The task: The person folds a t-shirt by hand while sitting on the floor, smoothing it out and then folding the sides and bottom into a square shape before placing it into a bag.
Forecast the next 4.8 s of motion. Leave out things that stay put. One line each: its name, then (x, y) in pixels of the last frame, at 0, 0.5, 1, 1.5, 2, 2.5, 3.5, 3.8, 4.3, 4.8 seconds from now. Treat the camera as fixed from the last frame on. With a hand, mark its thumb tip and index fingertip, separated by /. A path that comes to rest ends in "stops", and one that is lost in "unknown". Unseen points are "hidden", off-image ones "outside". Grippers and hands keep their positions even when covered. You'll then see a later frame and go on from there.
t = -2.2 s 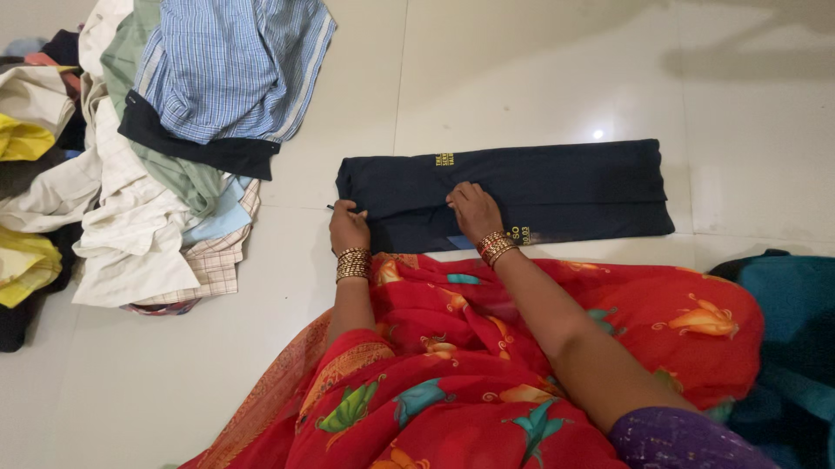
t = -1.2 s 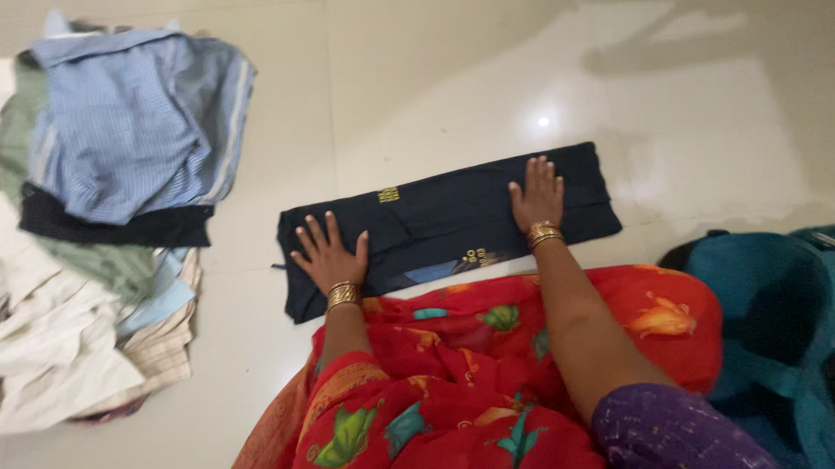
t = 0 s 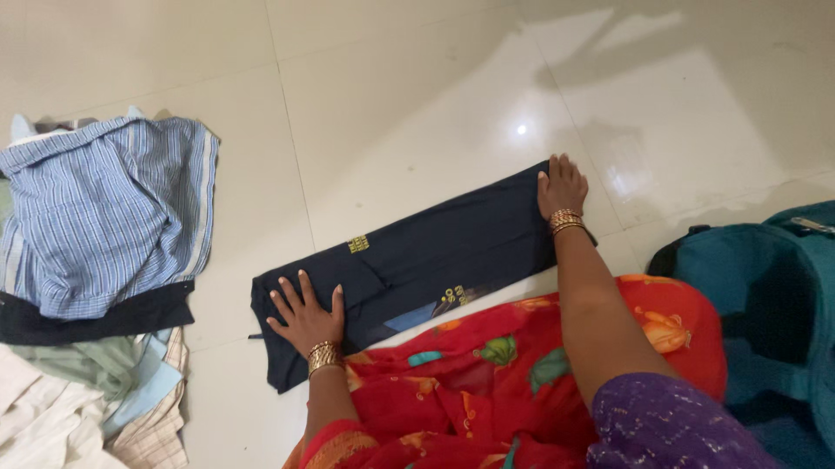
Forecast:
navy printed t-shirt: (421, 270) (421, 270) (421, 270) (421, 270) (421, 270) (421, 270) (430, 262) (439, 261) (410, 281) (404, 280)
left hand: (339, 288)/(300, 271) (336, 288)/(299, 271) (335, 288)/(296, 271) (338, 287)/(299, 270) (336, 285)/(299, 269) (339, 326)/(300, 314) (317, 379)/(279, 378) (312, 382)/(281, 379) stops
right hand: (542, 174)/(556, 155) (543, 162)/(552, 165) (521, 167)/(545, 153) (444, 226)/(455, 193) (534, 186)/(554, 163) (574, 188)/(582, 183) (562, 195)/(578, 184) (572, 200)/(588, 193) (485, 227)/(492, 204) (469, 247)/(475, 224)

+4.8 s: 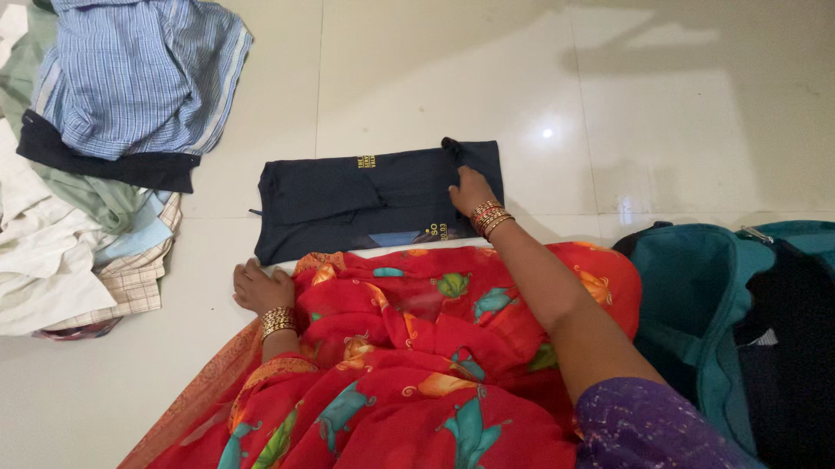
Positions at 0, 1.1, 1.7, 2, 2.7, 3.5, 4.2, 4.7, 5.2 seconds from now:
navy printed t-shirt: (381, 202) (378, 196) (376, 194) (376, 194) (376, 194) (376, 194) (376, 194) (374, 189) (376, 184)
left hand: (275, 272)/(251, 259) (456, 244)/(448, 205) (453, 244)/(446, 207) (454, 245)/(448, 209) (453, 245)/(446, 209) (454, 245)/(446, 208) (462, 230)/(445, 200) (460, 179)/(444, 153) (440, 177)/(421, 154)
right hand: (448, 189)/(459, 171) (444, 179)/(449, 150) (472, 152)/(489, 127) (449, 163)/(462, 135) (455, 164)/(475, 139) (447, 179)/(458, 151) (477, 176)/(492, 159) (477, 178)/(492, 185) (473, 180)/(490, 187)

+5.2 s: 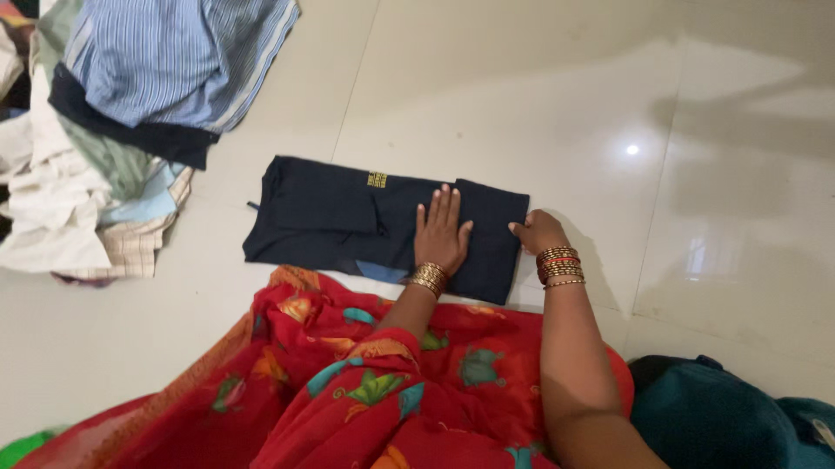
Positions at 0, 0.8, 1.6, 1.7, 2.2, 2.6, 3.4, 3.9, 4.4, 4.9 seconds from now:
navy printed t-shirt: (389, 229) (380, 232) (390, 236) (392, 235) (390, 234) (380, 227) (366, 240) (361, 231) (369, 232) (379, 230)
left hand: (470, 222)/(454, 190) (445, 214)/(427, 184) (377, 213)/(352, 184) (378, 214)/(353, 185) (342, 209)/(314, 184) (426, 227)/(411, 194) (449, 217)/(467, 196) (418, 246)/(449, 243) (420, 280)/(433, 268) (437, 253)/(457, 249)
right hand: (510, 226)/(527, 239) (523, 214)/(542, 217) (534, 218)/(550, 220) (533, 216)/(551, 216) (517, 221)/(545, 217) (521, 235)/(551, 215) (470, 234)/(491, 200) (420, 238)/(433, 205) (413, 237)/(412, 208) (467, 240)/(483, 203)

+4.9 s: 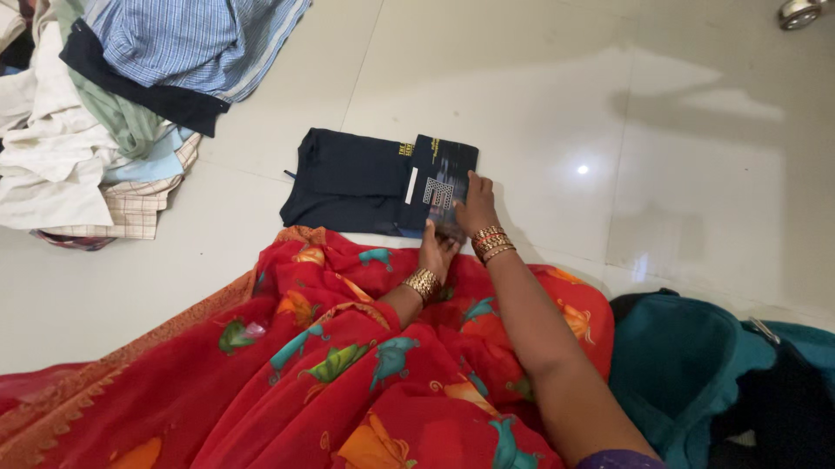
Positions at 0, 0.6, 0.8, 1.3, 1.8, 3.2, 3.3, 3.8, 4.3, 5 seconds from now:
left hand: (427, 218)/(443, 218) (448, 247)/(444, 245) (405, 210)/(395, 194) (425, 208)/(412, 209) (416, 211)/(416, 208) (427, 235)/(429, 204) (426, 233)/(429, 203) (430, 224)/(429, 191) stops
right hand: (457, 204)/(472, 170) (448, 220)/(454, 194) (461, 225)/(474, 194) (462, 228)/(481, 202) (474, 213)/(494, 191) (437, 213)/(451, 186) (437, 214)/(451, 188) (429, 203)/(436, 178) (449, 165)/(466, 144) (457, 184)/(478, 162)

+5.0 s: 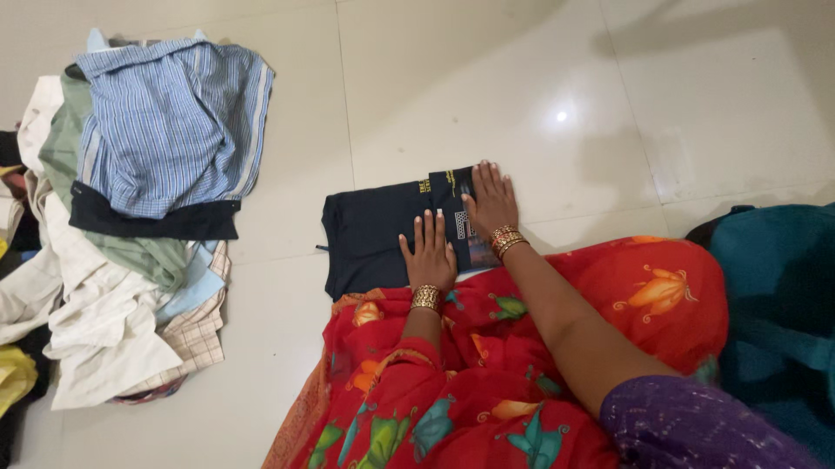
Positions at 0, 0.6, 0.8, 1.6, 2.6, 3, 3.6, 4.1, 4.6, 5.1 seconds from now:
navy printed t-shirt: (412, 225) (412, 225) (412, 225) (412, 225) (408, 232) (408, 227) (443, 223) (415, 228) stops
left hand: (449, 246)/(439, 214) (448, 247)/(439, 214) (447, 247)/(438, 213) (448, 246)/(437, 214) (444, 249)/(432, 217) (443, 245)/(432, 213) (473, 211)/(472, 192) (369, 254)/(404, 233) (387, 242)/(396, 238) (386, 252)/(374, 230)
right hand: (465, 195)/(477, 165) (455, 210)/(462, 180) (445, 214)/(447, 183) (438, 206)/(446, 173) (479, 224)/(496, 203) (482, 221)/(495, 220) (509, 199)/(519, 184) (422, 254)/(423, 228) (470, 200)/(471, 187) (469, 206)/(470, 193)

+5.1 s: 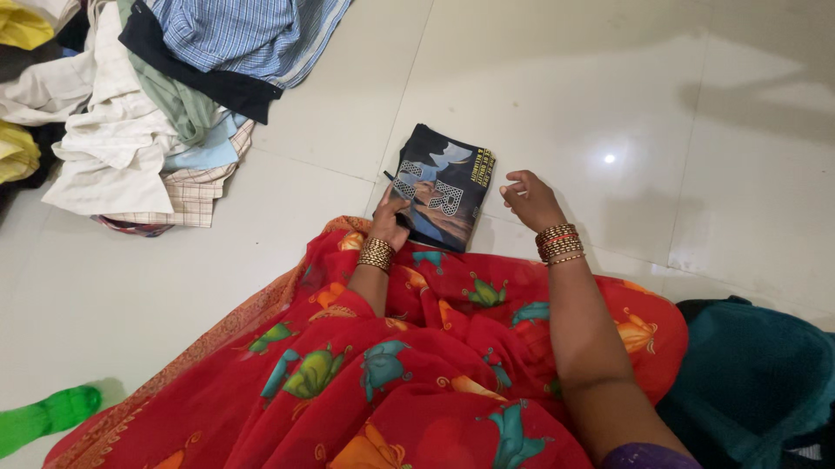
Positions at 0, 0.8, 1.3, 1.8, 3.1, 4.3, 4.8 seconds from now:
navy printed t-shirt: (438, 186) (442, 195) (463, 211) (466, 212) (468, 201) stops
left hand: (407, 201)/(403, 176) (369, 197)/(378, 194) (425, 226)/(419, 217) (460, 244)/(452, 195) (461, 216)/(453, 183) (454, 228)/(448, 196) (464, 228)/(458, 191)
right hand: (503, 189)/(508, 179) (484, 215)/(465, 192) (505, 217)/(503, 227) (471, 237)/(473, 188) (479, 192)/(496, 164) (508, 182)/(535, 158) (473, 191)/(490, 162)

